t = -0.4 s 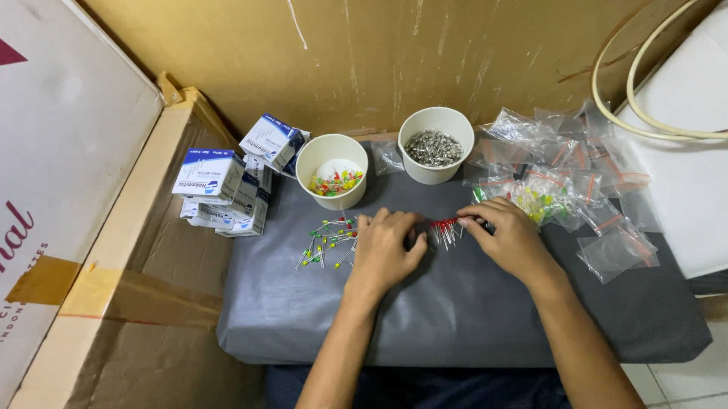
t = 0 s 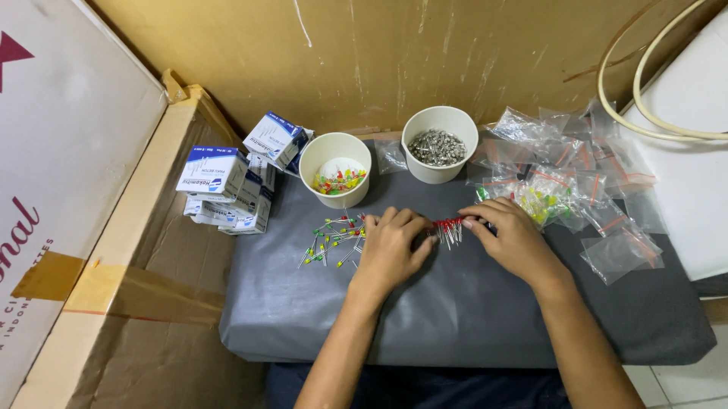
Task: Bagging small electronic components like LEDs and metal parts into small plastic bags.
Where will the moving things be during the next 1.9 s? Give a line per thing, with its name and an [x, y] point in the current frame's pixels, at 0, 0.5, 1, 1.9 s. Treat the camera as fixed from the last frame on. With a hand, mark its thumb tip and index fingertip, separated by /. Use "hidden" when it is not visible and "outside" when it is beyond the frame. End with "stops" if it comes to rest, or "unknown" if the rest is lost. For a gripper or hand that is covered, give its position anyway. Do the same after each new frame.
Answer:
right hand: [466, 221]/[460, 215] [464, 230]/[459, 220] [465, 226]/[459, 218] [458, 238]/[457, 221]

